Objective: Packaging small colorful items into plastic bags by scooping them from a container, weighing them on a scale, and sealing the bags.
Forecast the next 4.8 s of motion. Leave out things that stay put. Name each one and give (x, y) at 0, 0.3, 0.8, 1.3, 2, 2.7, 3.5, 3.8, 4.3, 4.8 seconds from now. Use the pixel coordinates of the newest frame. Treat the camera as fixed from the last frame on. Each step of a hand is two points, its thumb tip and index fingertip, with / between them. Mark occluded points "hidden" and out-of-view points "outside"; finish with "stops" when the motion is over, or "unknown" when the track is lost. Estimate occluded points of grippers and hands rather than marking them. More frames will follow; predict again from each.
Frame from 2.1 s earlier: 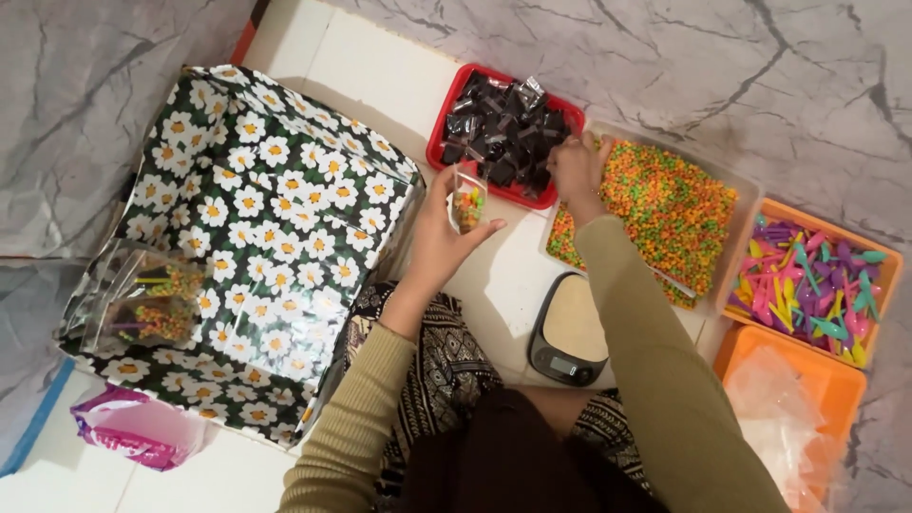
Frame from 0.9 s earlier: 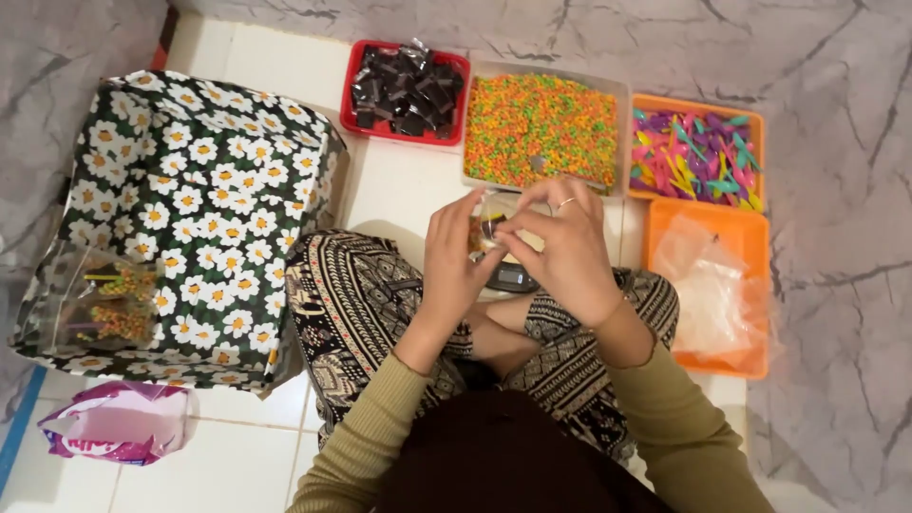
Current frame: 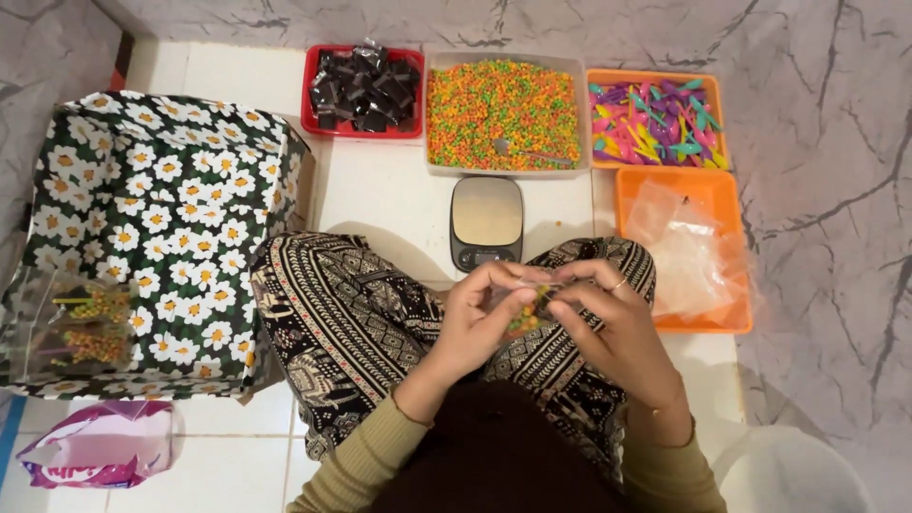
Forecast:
clear plastic candy bag: (524, 306) (523, 302) (513, 312) (510, 313) (498, 304) (412, 303) (102, 349) (98, 349) (131, 337) (131, 337)
left hand: (538, 294)/(532, 294) (529, 282)/(524, 285) (541, 294)/(531, 282) (533, 299)/(520, 287) (523, 294)/(514, 283) (360, 292)/(364, 288) (64, 364)/(59, 348) (58, 361)/(37, 342) (205, 216)/(210, 204) (495, 218)/(507, 208)
right hand: (554, 302)/(552, 306) (568, 298)/(563, 288) (558, 297)/(562, 288) (545, 303)/(570, 281) (530, 294)/(554, 263) (421, 297)/(429, 251) (449, 262)/(450, 230) (526, 228)/(531, 209) (676, 247)/(672, 241) (673, 276)/(704, 268)

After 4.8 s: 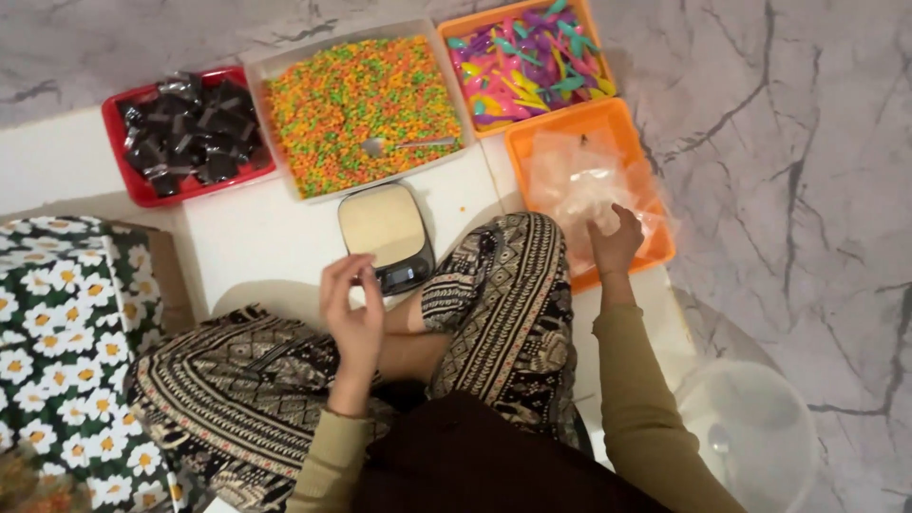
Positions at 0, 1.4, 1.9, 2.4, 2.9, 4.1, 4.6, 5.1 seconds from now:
clear plastic candy bag: (598, 211) (498, 240) (478, 255) (475, 263) (475, 264) (473, 253) (484, 206) (473, 124)
left hand: (363, 267)/(369, 256) (483, 254)/(484, 243) (510, 280)/(505, 269) (516, 295)/(509, 284) (519, 301)/(511, 291) (481, 287)/(453, 238) (505, 231)/(496, 172) (496, 138)/(465, 87)
right hand: (588, 221)/(615, 204) (506, 252)/(525, 227) (499, 269)/(504, 257) (501, 280)/(499, 270) (504, 282)/(500, 277) (493, 255)/(492, 248) (505, 191)/(509, 183) (514, 111)/(517, 105)

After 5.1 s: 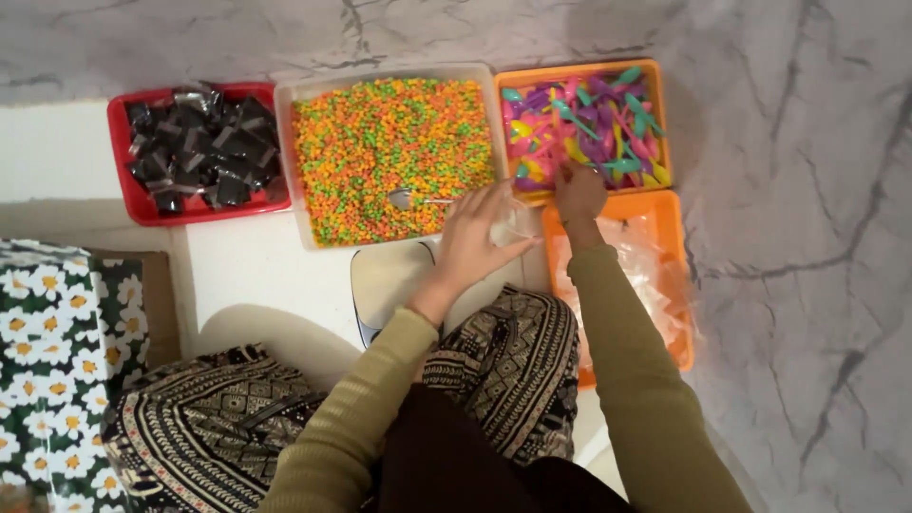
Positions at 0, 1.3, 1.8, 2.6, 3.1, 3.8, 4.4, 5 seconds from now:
clear plastic candy bag: (516, 224) (482, 254) (408, 239) (276, 187) (262, 193) (266, 195) (325, 168) (321, 167)
metal spoon: (425, 201) (425, 201) (425, 201) (425, 201) (412, 179) (391, 182) (399, 129) (415, 125)
small pink plastic spoon: (561, 171) (484, 254) (405, 256) (276, 204) (261, 210) (262, 210) (293, 188) (322, 168)
left hand: (537, 244)/(515, 183) (503, 275)/(488, 215) (442, 264)/(402, 200) (328, 203)/(254, 151) (315, 211)/(239, 159) (314, 208)/(241, 157) (355, 190)/(313, 146) (349, 178)/(312, 146)
right hand: (556, 174)/(560, 167) (476, 261)/(479, 243) (424, 237)/(435, 221) (457, 208)/(474, 192) (434, 160)/(436, 164) (404, 159)/(404, 169) (452, 89)/(447, 109) (456, 115)/(449, 124)

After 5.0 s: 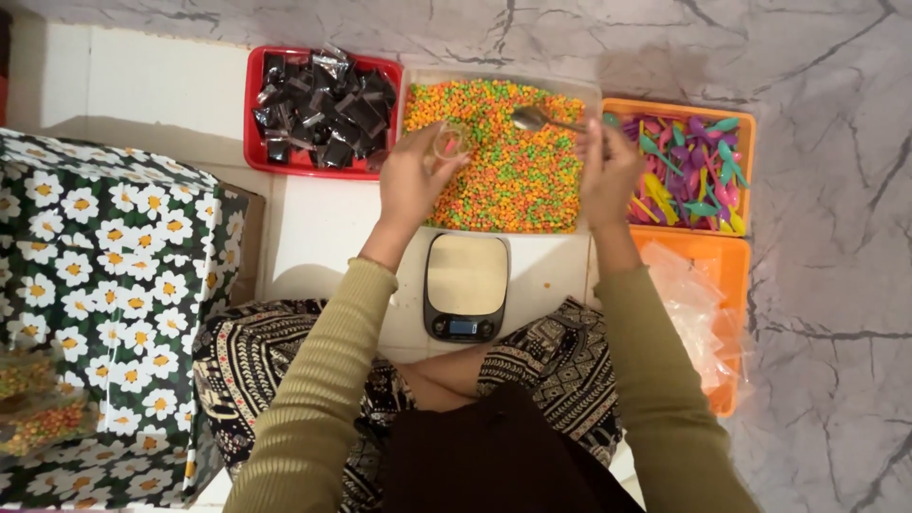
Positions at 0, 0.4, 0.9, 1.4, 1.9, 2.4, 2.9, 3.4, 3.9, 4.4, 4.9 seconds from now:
clear plastic candy bag: (447, 145) (426, 147) (455, 153) (469, 157) (443, 160) (462, 160) (450, 162) (447, 167) (457, 158) (450, 164) (448, 172)
metal spoon: (553, 124) (502, 168) (532, 147) (519, 153) (506, 191) (531, 154) (544, 170) (523, 181) (508, 156) (526, 196) (534, 172)
left hand: (470, 161)/(445, 125) (454, 167)/(419, 124) (471, 185)/(439, 130) (489, 175)/(465, 137) (458, 184)/(433, 137) (472, 187)/(448, 136) (476, 166)/(457, 146) (459, 188)/(440, 148) (468, 183)/(447, 143) (477, 164)/(455, 146) (466, 190)/(438, 157)
right hand: (594, 122)/(580, 129) (533, 160)/(523, 164) (588, 135)/(574, 143) (552, 164)/(545, 158) (537, 182)/(525, 189) (592, 139)/(569, 148) (577, 176)/(562, 182) (577, 176)/(559, 184) (541, 159)/(529, 161) (553, 189)/(542, 201) (597, 168)/(575, 175)

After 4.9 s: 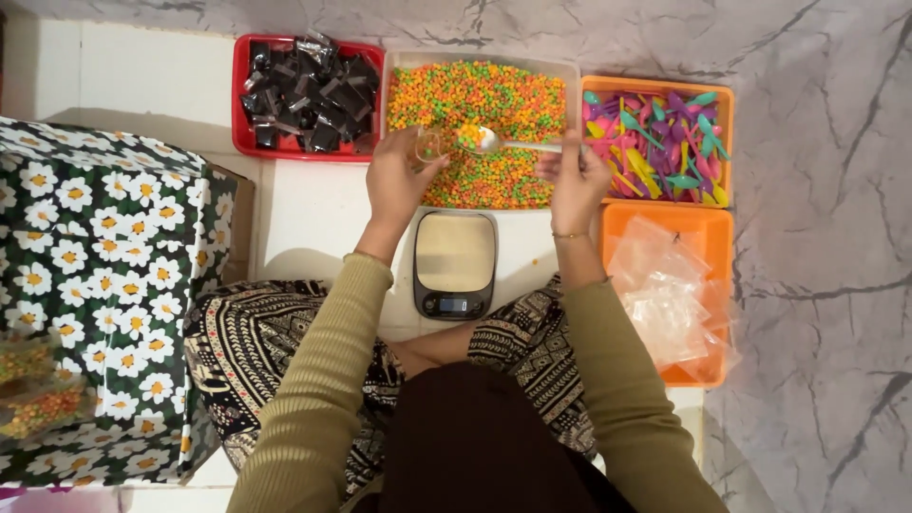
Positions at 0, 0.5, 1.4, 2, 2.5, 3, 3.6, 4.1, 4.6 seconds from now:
clear plastic candy bag: (429, 145) (434, 143) (441, 254) (448, 275) (448, 275) (448, 275) (452, 251) (352, 270) (200, 188)
metal spoon: (513, 144) (507, 138) (496, 185) stops
small pink plastic spoon: hidden hidden (422, 275) (423, 283) (423, 283) (423, 283) (429, 256) hidden hidden
left hand: (448, 164)/(419, 131) (457, 161)/(430, 127) (403, 308)/(330, 257) (373, 308)/(318, 273) (377, 309)/(332, 274) (379, 310)/(340, 276) (386, 314)/(355, 276) (391, 272)/(365, 217) (263, 201)/(199, 159)
right hand: (572, 134)/(552, 143) (552, 149)/(537, 148) (473, 256)/(475, 252) (507, 261)/(519, 244) (591, 281)/(592, 271) (570, 277)/(566, 268) (488, 238)/(496, 234) (354, 274)/(361, 261) (363, 128)/(364, 113)

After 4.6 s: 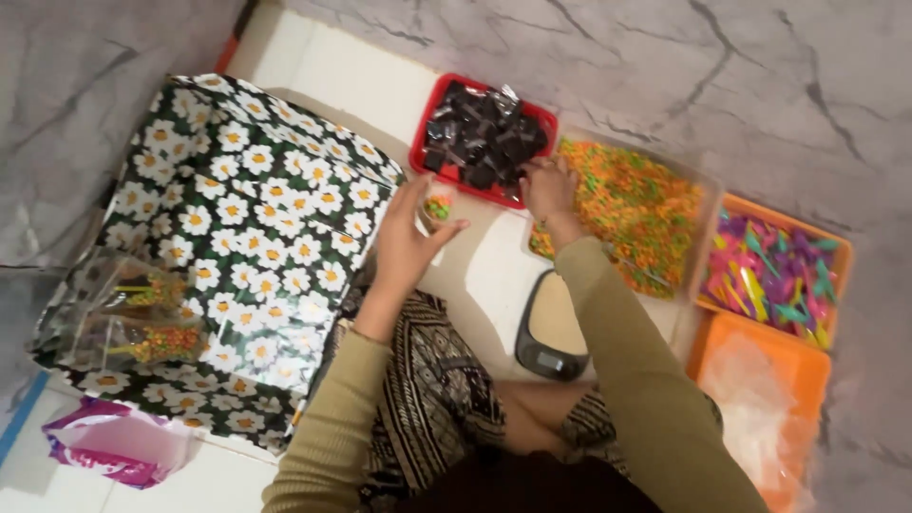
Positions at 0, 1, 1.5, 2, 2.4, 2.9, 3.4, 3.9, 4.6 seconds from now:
clear plastic candy bag: (437, 207) (490, 272) (547, 425) outside outside outside outside outside outside
small black sachet: hidden (511, 264) (550, 399) (574, 462) outside outside outside outside outside
left hand: (469, 229)/(434, 179) (516, 287)/(481, 233) (559, 398)/(543, 344) (591, 471)/(612, 434) outside/(628, 504) outside outside outside outside
right hand: (519, 180)/(521, 167) (523, 263)/(526, 244) (561, 396)/(573, 393) outside/(582, 500) outside outside outside outside outside

